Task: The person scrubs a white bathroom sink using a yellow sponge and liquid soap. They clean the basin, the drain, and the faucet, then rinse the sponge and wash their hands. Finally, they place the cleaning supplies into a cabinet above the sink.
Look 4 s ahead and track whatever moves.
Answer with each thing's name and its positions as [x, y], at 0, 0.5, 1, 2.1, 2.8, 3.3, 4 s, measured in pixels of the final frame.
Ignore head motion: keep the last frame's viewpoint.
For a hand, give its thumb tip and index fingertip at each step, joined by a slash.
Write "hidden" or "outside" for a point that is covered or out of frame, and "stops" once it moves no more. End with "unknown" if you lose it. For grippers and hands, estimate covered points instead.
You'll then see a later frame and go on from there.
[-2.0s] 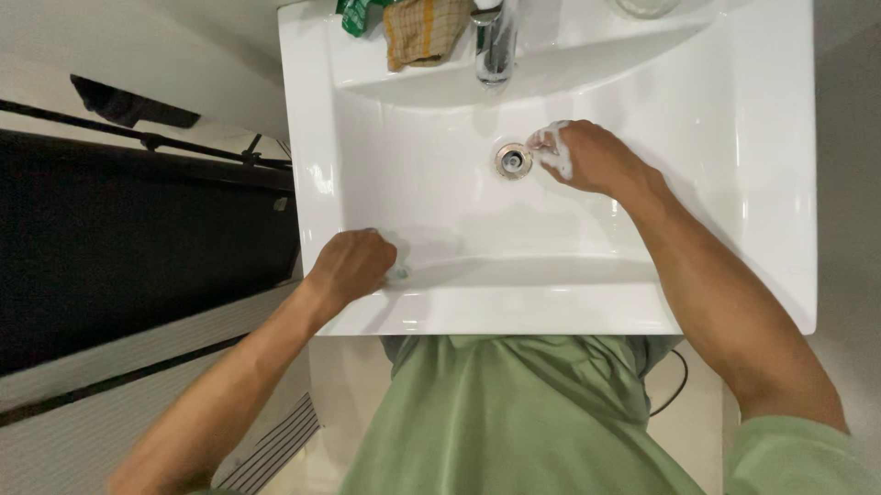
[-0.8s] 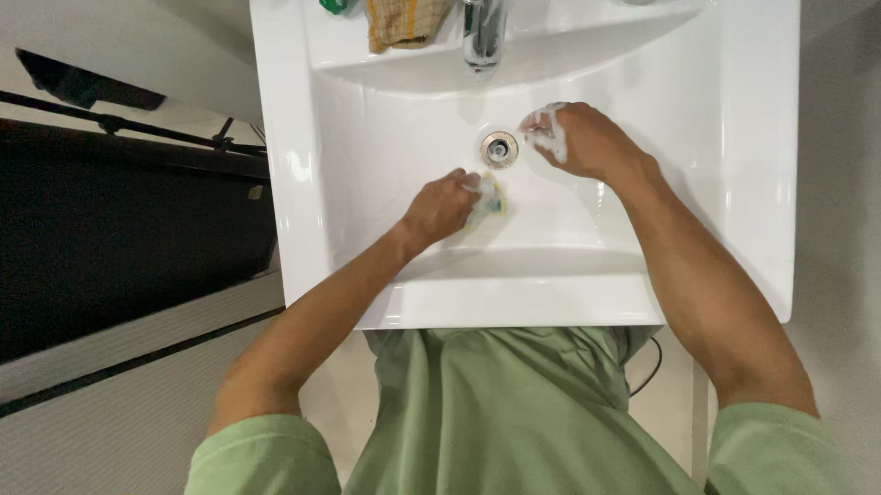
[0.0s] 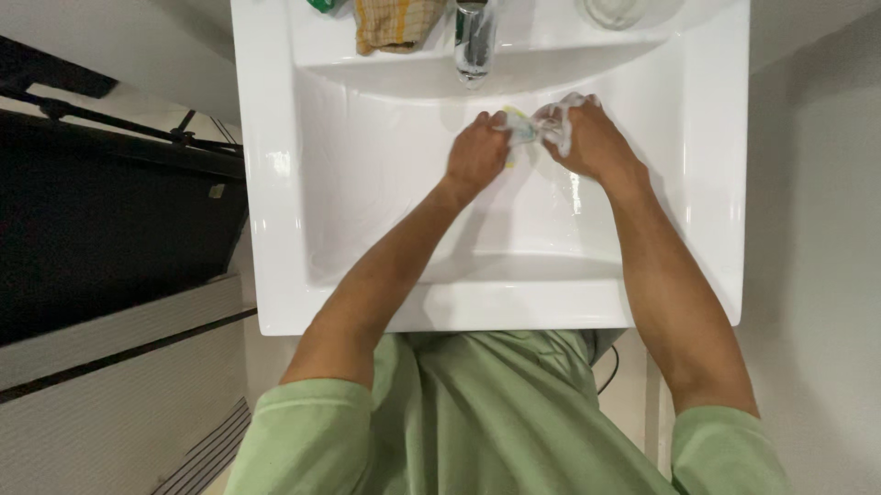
yellow and green sponge: [518, 132] [489, 133] [490, 155] [531, 199] [652, 107] [619, 187] [649, 91]
left hand: [501, 144]/[503, 140] [474, 150]/[475, 146] [428, 165]/[439, 155] [420, 163]/[434, 159] [427, 167]/[430, 163] [431, 170]/[425, 166] [436, 166]/[430, 162]
right hand: [544, 140]/[539, 124] [536, 151]/[532, 134] [490, 185]/[469, 149] [539, 227]/[536, 213] [641, 128]/[642, 131] [624, 194]/[616, 197] [645, 135]/[642, 132]

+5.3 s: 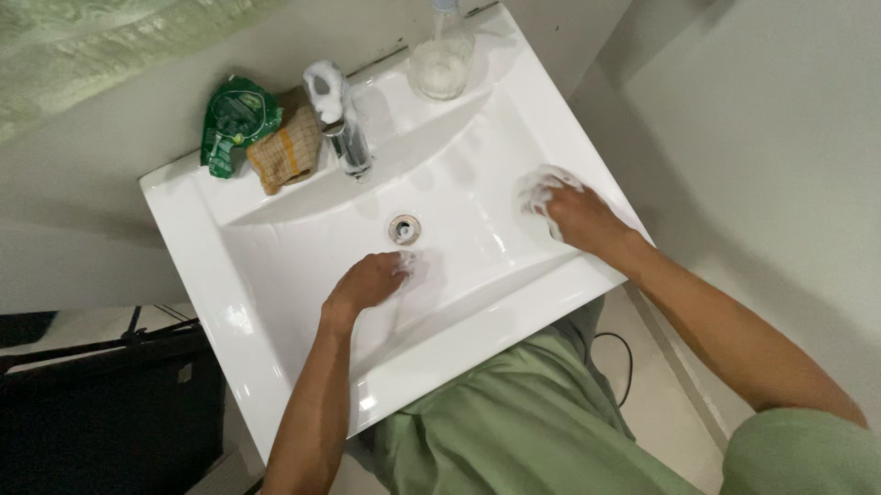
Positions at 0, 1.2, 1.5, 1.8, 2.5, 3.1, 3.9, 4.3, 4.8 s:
yellow and green sponge: [546, 193] [528, 81] [556, 144] [559, 104] [552, 121] [567, 154] [552, 234] [481, 298] [501, 277]
left hand: [403, 277]/[403, 265] [413, 273]/[419, 259] [410, 271]/[415, 258] [415, 272]/[417, 259] [525, 254]/[531, 233] [545, 245]/[555, 223] [475, 258]/[483, 242] [442, 279]/[441, 268] [400, 289]/[402, 278]
right hand: [556, 215]/[529, 211] [529, 107]/[513, 83] [551, 163]/[537, 146] [547, 124]/[542, 105] [548, 150]/[535, 123] [562, 174]/[545, 150] [550, 249]/[535, 230] [474, 316]/[472, 303] [493, 292]/[493, 289]

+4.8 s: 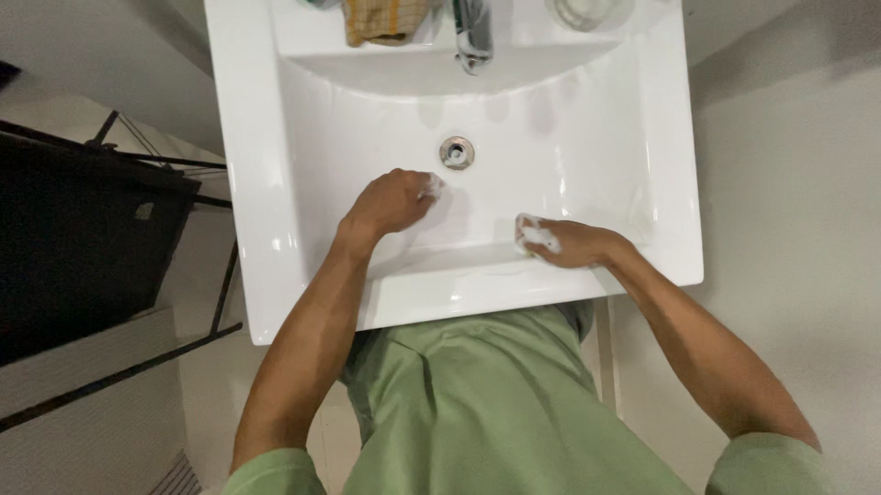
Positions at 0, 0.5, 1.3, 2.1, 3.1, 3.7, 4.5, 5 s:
yellow and green sponge: [533, 235] [428, 252] [455, 245] [407, 217] [396, 132] [429, 157] [387, 127] [383, 146]
left hand: [428, 201]/[433, 191] [423, 189]/[424, 181] [399, 160]/[398, 161] [397, 175]/[399, 173] [367, 152]/[372, 120] [369, 146]/[375, 147] [372, 141]/[376, 133] [368, 139]/[374, 126]
right hand: [520, 246]/[517, 243] [447, 266]/[421, 256] [477, 266]/[459, 257] [446, 240]/[428, 198] [417, 182]/[396, 161] [474, 186]/[451, 174] [431, 163]/[410, 148] [406, 177]/[396, 167]

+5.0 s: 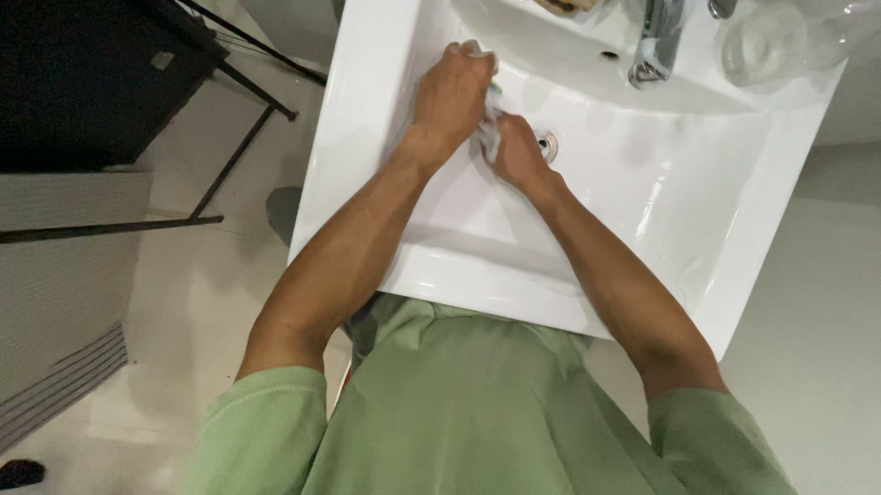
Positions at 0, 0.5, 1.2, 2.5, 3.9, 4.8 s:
yellow and green sponge: [489, 103] [482, 130] [477, 122] stops
clear spray bottle with blue trigger: [785, 39] [785, 39] [785, 39] [785, 39] [835, 50] outside
left hand: [470, 87]/[483, 76] [493, 90]/[494, 85] [536, 72]/[537, 43] [723, 74]/[753, 42] [854, 41]/[864, 14] outside
right hand: [483, 142]/[477, 127] [495, 160]/[493, 133] [550, 99]/[563, 60] [725, 97]/[762, 74] outside outside

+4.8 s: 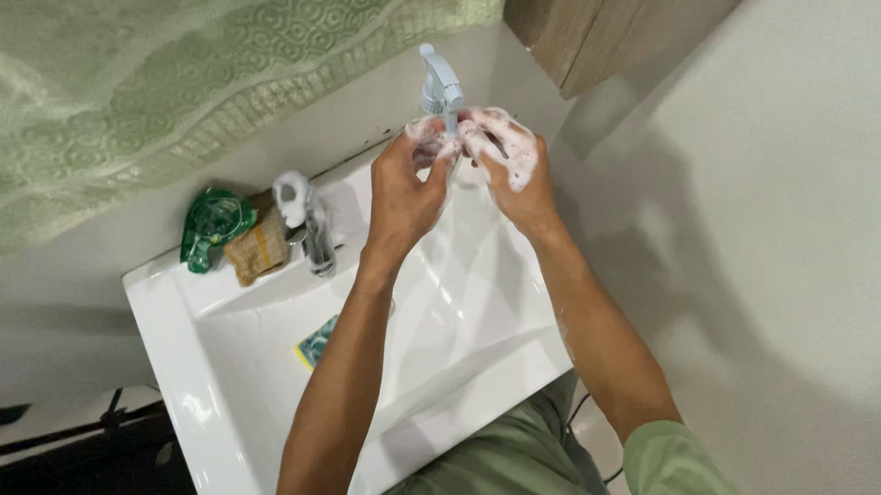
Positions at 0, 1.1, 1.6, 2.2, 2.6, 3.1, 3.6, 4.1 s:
clear spray bottle with blue trigger: [458, 144] [539, 139] [407, 165] [393, 165] [362, 172] stops
chrome faucet lever: [290, 198] [290, 198] [290, 198] [290, 198] [290, 198] [267, 199] stops
left hand: [453, 145]/[446, 122] [528, 156]/[524, 120] [396, 173]/[390, 148] [392, 180]/[377, 154] [322, 299]/[327, 286] [330, 288]/[341, 278] [352, 263]/[368, 272] [327, 271]/[342, 270]
right hand: [473, 134]/[462, 121] [647, 12]/outside [418, 162]/[410, 121] [409, 171]/[410, 136] [340, 253]/[336, 244] [280, 228]/[266, 223] [351, 264]/[349, 266] [337, 269]/[337, 279]

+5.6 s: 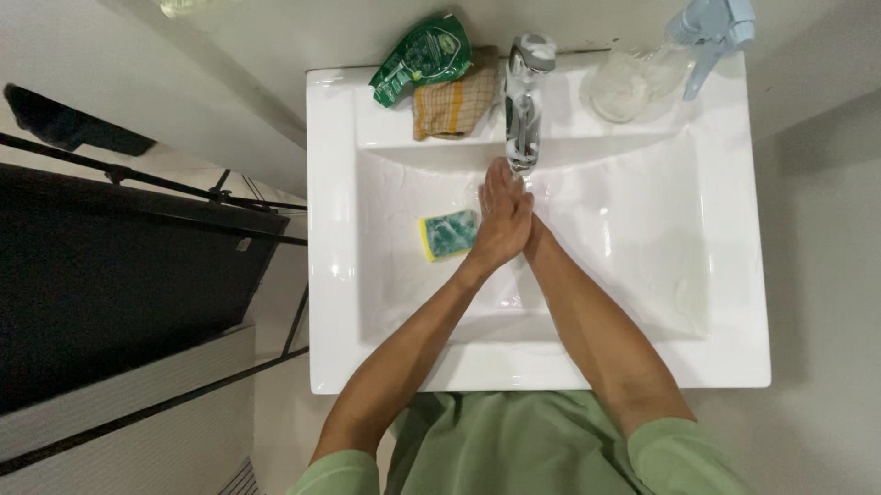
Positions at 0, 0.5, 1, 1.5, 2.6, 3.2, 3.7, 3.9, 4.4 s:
left hand: [525, 188]/[497, 162] [487, 158]/[529, 164] [494, 167]/[521, 165] [517, 168]/[517, 162] [480, 160]/[498, 163] [492, 151]/[503, 139] [497, 169]/[499, 153] [488, 148]/[507, 155] [523, 101]/[519, 45]
right hand: [499, 173]/[486, 170] [494, 173]/[491, 188] [496, 177]/[488, 176] [524, 153]/[506, 167] [512, 155]/[501, 158] [533, 155]/[527, 136] [514, 169]/[514, 154] [497, 150]/[495, 169] [509, 172]/[509, 160]

